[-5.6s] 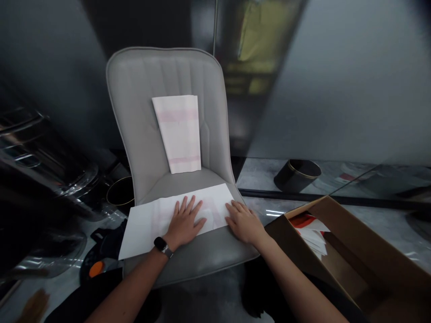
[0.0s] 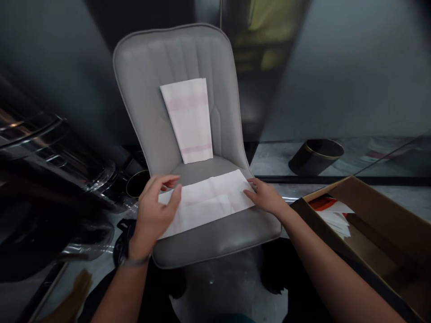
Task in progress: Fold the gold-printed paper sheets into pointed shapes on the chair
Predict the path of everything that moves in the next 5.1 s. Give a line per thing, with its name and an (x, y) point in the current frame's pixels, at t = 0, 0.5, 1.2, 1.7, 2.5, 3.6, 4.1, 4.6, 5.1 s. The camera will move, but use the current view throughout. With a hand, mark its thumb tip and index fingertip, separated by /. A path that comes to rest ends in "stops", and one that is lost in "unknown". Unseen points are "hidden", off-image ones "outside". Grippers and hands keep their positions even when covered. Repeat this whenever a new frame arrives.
white paper sheet with red-gold print: (204, 202) (202, 209) (201, 183) (205, 196) (221, 194) (217, 196) (218, 197) (218, 196) (222, 194)
right hand: (245, 192)/(246, 181) (241, 190)/(243, 184) (258, 172)/(262, 172) (264, 186)/(270, 187) (273, 186)/(275, 187) (246, 215)/(236, 206) (243, 221)/(233, 212) (244, 221)/(234, 212) (237, 237)/(237, 209)

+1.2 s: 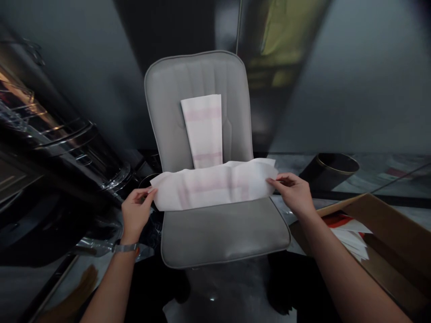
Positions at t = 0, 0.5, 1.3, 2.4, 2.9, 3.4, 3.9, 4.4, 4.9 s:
white paper sheet with red-gold print: (213, 186) (218, 197) (232, 197) (226, 200) (226, 201) (225, 200) (228, 198) stops
left hand: (155, 190)/(150, 190) (158, 192)/(155, 194) (174, 211)/(173, 192) (239, 238)/(238, 216) (242, 237)/(246, 218) (242, 234)/(246, 219) (241, 231)/(250, 219) (237, 229)/(245, 218) (238, 227)/(246, 217)
right hand: (268, 180)/(272, 180) (274, 192)/(280, 195) (283, 194)/(284, 195) (254, 221)/(245, 211) (252, 227)/(242, 217) (253, 227)/(242, 217) (245, 242)/(246, 214) (252, 241)/(258, 213) (250, 246)/(258, 216)

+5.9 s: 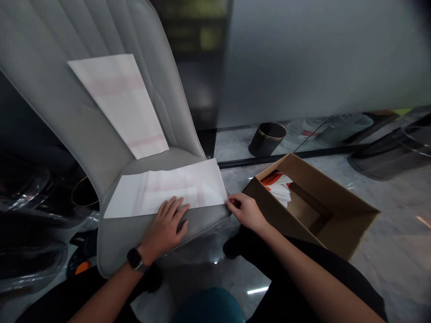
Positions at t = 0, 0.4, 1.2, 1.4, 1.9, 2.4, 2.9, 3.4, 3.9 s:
white paper sheet with red-gold print: (170, 189) (169, 189) (171, 191) (170, 191) (170, 192) (170, 191) (171, 194) (168, 194) (162, 193)
left hand: (185, 221)/(189, 206) (185, 221)/(189, 206) (191, 225)/(193, 204) (191, 225)/(193, 204) (190, 225)/(191, 206) (189, 224)/(191, 206) (191, 227)/(192, 208) (189, 231)/(189, 209) (186, 227)/(188, 208)
right hand: (227, 201)/(225, 201) (229, 203)/(221, 197) (228, 210)/(218, 201) (226, 211)/(217, 205) (227, 212)/(217, 207) (228, 218)/(220, 207) (223, 221)/(217, 209) (197, 226)/(201, 196) (210, 235)/(214, 203)

